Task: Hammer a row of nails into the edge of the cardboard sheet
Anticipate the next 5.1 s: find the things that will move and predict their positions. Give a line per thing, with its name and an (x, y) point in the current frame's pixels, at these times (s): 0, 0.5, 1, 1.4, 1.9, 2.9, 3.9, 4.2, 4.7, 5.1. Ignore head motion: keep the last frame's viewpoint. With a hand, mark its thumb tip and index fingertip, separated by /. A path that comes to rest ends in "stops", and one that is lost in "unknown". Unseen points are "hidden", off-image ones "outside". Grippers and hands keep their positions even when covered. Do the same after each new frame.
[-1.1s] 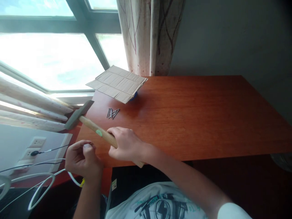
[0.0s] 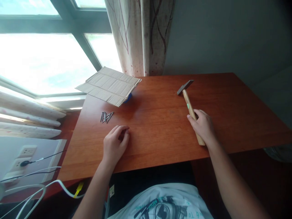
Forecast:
brown cardboard sheet: (109, 85) (109, 85) (109, 85) (109, 85) (110, 84) (113, 85) (114, 86) (123, 92) (155, 126) (157, 128)
left hand: (127, 132)/(129, 131) (127, 132)/(129, 130) (120, 125)/(119, 118) (114, 91)/(115, 86) (121, 91)/(119, 86) (123, 93)/(122, 88) (119, 77)/(103, 73) (126, 82)/(112, 78) (162, 114)/(155, 96) (148, 98)/(141, 84)
right hand: (189, 115)/(190, 116) (187, 115)/(188, 115) (186, 115)/(188, 114) (187, 115)/(190, 109) (197, 115)/(200, 107) (196, 115)/(200, 106) (189, 118)/(192, 108) (186, 119)/(188, 108) (180, 110)/(180, 102) (172, 107)/(173, 101)

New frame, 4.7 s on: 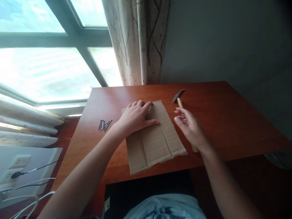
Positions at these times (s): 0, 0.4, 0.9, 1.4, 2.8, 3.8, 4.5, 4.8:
brown cardboard sheet: (152, 134) (154, 136) (154, 137) (179, 129) (158, 136) stops
left hand: (159, 122)/(152, 104) (144, 107)/(139, 94) (129, 127)/(128, 136) (137, 126)/(137, 134) (134, 121)/(130, 129) (140, 124)/(142, 115) (150, 135)/(154, 121) (151, 135)/(154, 121)
right hand: (175, 119)/(176, 110) (168, 115)/(170, 109) (168, 116)/(166, 113) (191, 111)/(189, 108) (173, 115)/(171, 112) (175, 113)/(174, 109) (157, 124)/(145, 115) (157, 124)/(145, 115)

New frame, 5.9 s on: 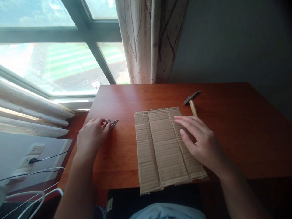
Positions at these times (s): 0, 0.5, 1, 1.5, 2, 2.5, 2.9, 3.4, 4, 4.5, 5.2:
bunch of metal nails: (111, 123) (115, 124) (116, 122) (117, 120) (118, 120) (119, 120) (119, 120) (119, 118) (117, 118) (117, 116) (117, 121)
left hand: (111, 123)/(106, 124) (117, 125)/(117, 122) (118, 122)/(121, 120) (117, 122)/(118, 119) (115, 120)/(116, 119) (117, 119)/(117, 119) (117, 120)/(116, 119) (124, 116)/(122, 113) (121, 114)/(120, 112) (120, 113)/(120, 110) (114, 120)/(116, 119)
right hand: (184, 131)/(174, 122) (191, 132)/(183, 123) (201, 126)/(193, 117) (209, 122)/(206, 114) (207, 122)/(206, 116) (205, 122)/(204, 117) (204, 123)/(203, 117) stops

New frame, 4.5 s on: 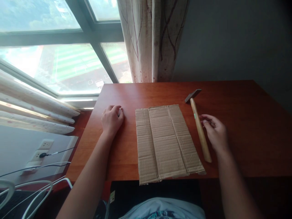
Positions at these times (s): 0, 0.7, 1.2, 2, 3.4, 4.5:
left hand: (122, 110)/(121, 108) (115, 117)/(118, 117) (115, 114)/(117, 114) (116, 115)/(119, 114) (123, 116)/(121, 109) (120, 110)/(119, 105)

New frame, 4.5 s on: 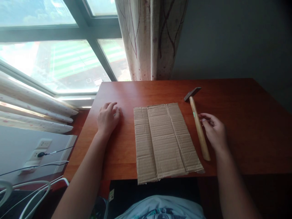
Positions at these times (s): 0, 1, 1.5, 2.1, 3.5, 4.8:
single metal nail: hidden (118, 121) (109, 116) (140, 107) (148, 107) (148, 107)
left hand: (118, 109)/(117, 104) (117, 121)/(115, 123) (109, 119)/(108, 118) (141, 109)/(139, 107) (145, 108)/(146, 108) (146, 110)/(147, 109)
right hand: (202, 119)/(200, 115) (201, 119)/(200, 115) (201, 119)/(199, 115) (190, 107)/(191, 104) (188, 106)/(187, 104) (189, 104)/(189, 108)

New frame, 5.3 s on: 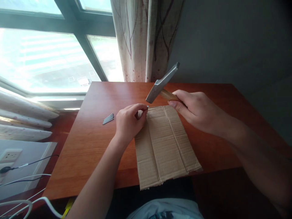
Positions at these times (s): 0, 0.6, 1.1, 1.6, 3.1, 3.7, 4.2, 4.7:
wooden-handled hammer: (177, 99) (171, 104) (172, 102) (170, 106) stops
left hand: (144, 111)/(146, 111) (145, 112)/(146, 111) (145, 112)/(146, 111) (144, 112)/(145, 111) (140, 107)/(138, 101) (146, 110)/(147, 111) (147, 111)/(148, 111) (148, 117)/(144, 104)
right hand: (170, 104)/(180, 109) (165, 107)/(173, 113) (166, 107)/(172, 111) (164, 110)/(170, 113) (167, 109)/(169, 114) (164, 108)/(167, 111) (163, 109)/(166, 112) (166, 109)/(166, 112)

